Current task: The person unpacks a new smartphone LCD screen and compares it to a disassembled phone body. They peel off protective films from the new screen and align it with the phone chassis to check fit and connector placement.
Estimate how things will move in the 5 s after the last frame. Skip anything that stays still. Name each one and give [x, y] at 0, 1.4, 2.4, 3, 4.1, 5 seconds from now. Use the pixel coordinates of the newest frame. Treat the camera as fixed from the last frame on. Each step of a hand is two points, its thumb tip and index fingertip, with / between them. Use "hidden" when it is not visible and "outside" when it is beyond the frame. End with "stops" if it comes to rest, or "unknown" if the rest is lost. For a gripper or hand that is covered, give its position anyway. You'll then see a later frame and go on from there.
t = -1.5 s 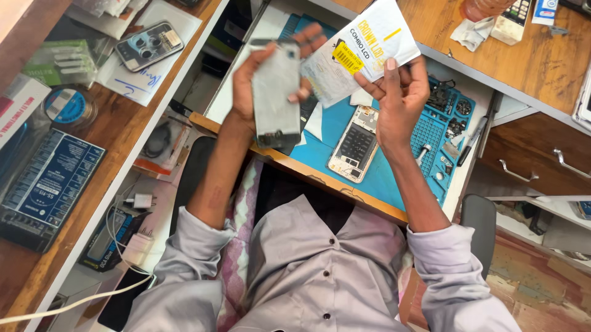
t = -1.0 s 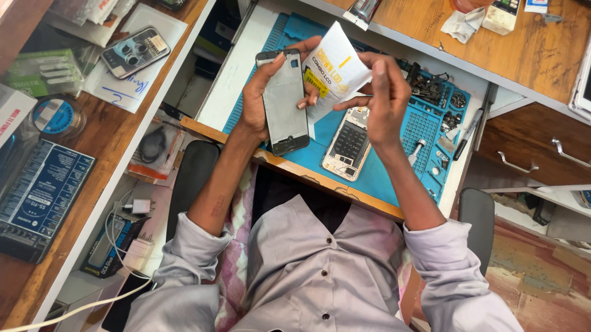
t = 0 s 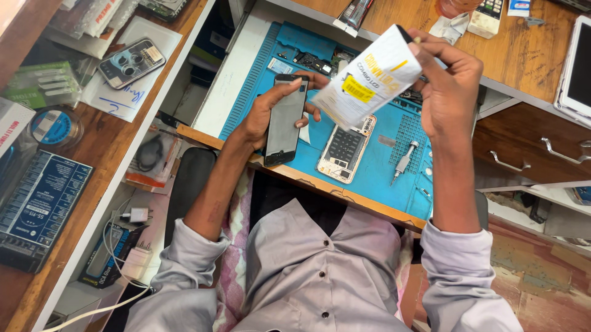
white LCD pouch with yellow label: [371, 77] [332, 85] [332, 85] [332, 85] [332, 85] [337, 83]
LCD screen with green film: hidden [519, 89] [413, 118] [396, 128] [373, 107] [395, 110]
phone chassis with battery: [286, 120] [268, 104] [364, 152] [357, 169] [282, 150] [314, 167]
left hand: [296, 81]/[323, 84] [258, 55]/[295, 65] [380, 159]/[386, 117] [377, 178]/[391, 142] [301, 122]/[288, 109] [326, 107]/[312, 76]
right hand: [417, 52]/[412, 47] [565, 57]/[549, 32] [462, 75]/[416, 61] [440, 85]/[396, 72] [404, 100]/[395, 93] [426, 113]/[420, 104]

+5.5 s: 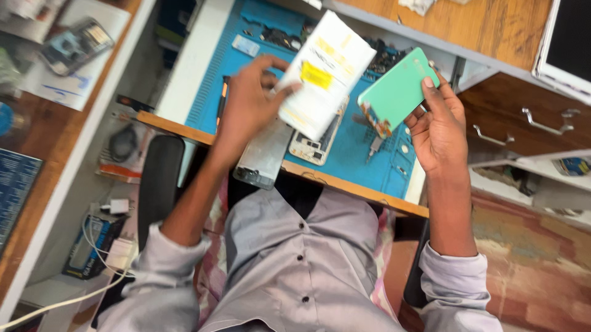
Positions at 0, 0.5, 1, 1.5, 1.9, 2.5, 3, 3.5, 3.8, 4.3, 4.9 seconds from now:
white LCD pouch with yellow label: [325, 74] [358, 182] [393, 174] [341, 132] [334, 148] [335, 141] stops
LCD screen with green film: [399, 90] [375, 152] [434, 131] [358, 154] [358, 153] [347, 157] [352, 155] [351, 157] [354, 154] stops
left hand: [300, 87]/[290, 66] [343, 169]/[337, 145] [374, 187]/[359, 175] [334, 175]/[331, 163] [330, 166]/[332, 127] [334, 212]/[331, 199] [333, 201]/[334, 194] [340, 210]/[344, 198] [351, 208]/[360, 203] [356, 203]/[361, 199] [359, 207]/[359, 201]
right hand: [430, 81]/[425, 68] [394, 132]/[392, 116] [460, 118]/[461, 102] [376, 133]/[384, 108] [375, 132]/[379, 112] [355, 142]/[366, 119] [377, 193]/[376, 198] [366, 205]/[356, 203] [367, 204]/[357, 202] [365, 204]/[354, 203] [361, 206]/[355, 209]

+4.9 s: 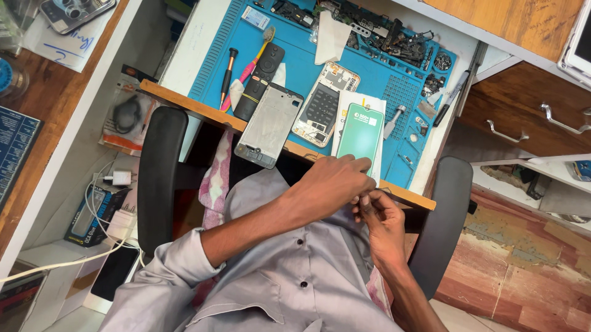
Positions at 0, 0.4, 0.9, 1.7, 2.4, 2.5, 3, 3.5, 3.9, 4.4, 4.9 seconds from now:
left hand: [361, 197]/[361, 191] [353, 193]/[369, 188] [324, 182]/[344, 156] [317, 180]/[357, 156] [323, 175]/[359, 153] [325, 174]/[359, 153] [327, 172]/[358, 154] [328, 172]/[359, 153] [327, 174]/[358, 152] [336, 179]/[361, 160] [337, 177]/[358, 159]
right hand: [363, 197]/[357, 199] [364, 197]/[355, 198] [374, 199]/[380, 192] [365, 177]/[368, 171] [361, 178]/[365, 172] [362, 177]/[365, 170] [361, 172]/[364, 169] [360, 172]/[363, 169] [359, 173]/[364, 170] [360, 182]/[371, 163] [362, 186]/[365, 175]

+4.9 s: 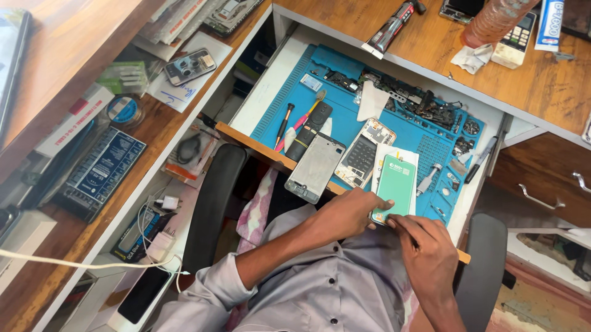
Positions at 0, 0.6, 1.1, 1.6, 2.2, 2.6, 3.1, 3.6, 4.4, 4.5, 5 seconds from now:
phone chassis with battery: [316, 168] [316, 168] [316, 168] [316, 168] [316, 168] [316, 168] [316, 168] [316, 168] [322, 155] [322, 153] [321, 150]
left hand: [370, 216]/[391, 202] [367, 215]/[391, 195] [363, 212]/[387, 197] [363, 211]/[385, 199] [365, 218]/[389, 196] [364, 216]/[387, 196] [359, 219]/[390, 187] [392, 248]/[424, 214] [329, 172]/[324, 134] [326, 169]/[323, 135] [326, 163]/[317, 127]
right hand: [395, 227]/[398, 217] [396, 230]/[389, 213] [387, 228]/[403, 207] [386, 219]/[388, 214] [387, 223]/[399, 202] [388, 222]/[398, 209] [408, 219]/[418, 203] [401, 247]/[398, 246] [432, 194]/[439, 192] [404, 189]/[418, 195] [395, 194]/[407, 190]

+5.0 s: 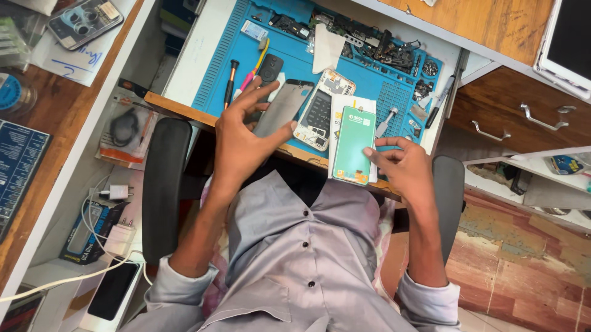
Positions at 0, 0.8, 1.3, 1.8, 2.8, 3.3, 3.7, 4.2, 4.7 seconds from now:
LCD screen with green film: [355, 146] [360, 141] [356, 140] [366, 137] [368, 137] [415, 104] [406, 106] [407, 112] [407, 115]
phone chassis with battery: [280, 115] [272, 119] [301, 132] [316, 137] [320, 168] [318, 167] [322, 170] stops
left hand: [288, 129]/[272, 88] [245, 100]/[281, 83] [280, 119]/[320, 109] [290, 125]/[322, 101] [323, 152]/[340, 105] [302, 129]/[339, 104] [323, 142]/[349, 113] [336, 152]/[350, 111] [338, 157]/[352, 114]
right hand: [365, 151]/[376, 145] [352, 147]/[378, 137] [349, 149]/[379, 132] [364, 148]/[384, 127] [366, 142]/[389, 110] [387, 137]/[385, 127] [342, 157]/[368, 120] [349, 153]/[371, 123] [343, 156]/[370, 125]

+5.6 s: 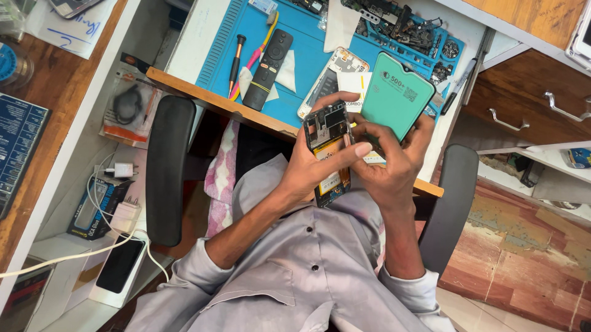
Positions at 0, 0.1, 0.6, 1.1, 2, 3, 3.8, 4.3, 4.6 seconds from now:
LCD screen with green film: [393, 101] [391, 102] [387, 106] [401, 107] [450, 95] [368, 123] [358, 127] [384, 122] [402, 120]
phone chassis with battery: [328, 155] [327, 154] [328, 156] [332, 156] [335, 160] [305, 129] [311, 110] [306, 113] [302, 116]
left hand: [364, 152]/[354, 97] [356, 144]/[350, 96] [328, 118]/[350, 94] [302, 102]/[355, 99] [340, 117]/[353, 103] [293, 84]/[295, 71] [298, 58]/[291, 47] [295, 61]/[287, 51] [292, 62]/[280, 53]
right hand: [348, 140]/[363, 130] [349, 138]/[361, 127] [351, 141]/[360, 132] [356, 142]/[362, 130] [467, 117]/[457, 98] [389, 144]/[368, 101] [361, 171]/[356, 113] [356, 172]/[377, 130] [347, 160]/[352, 147]

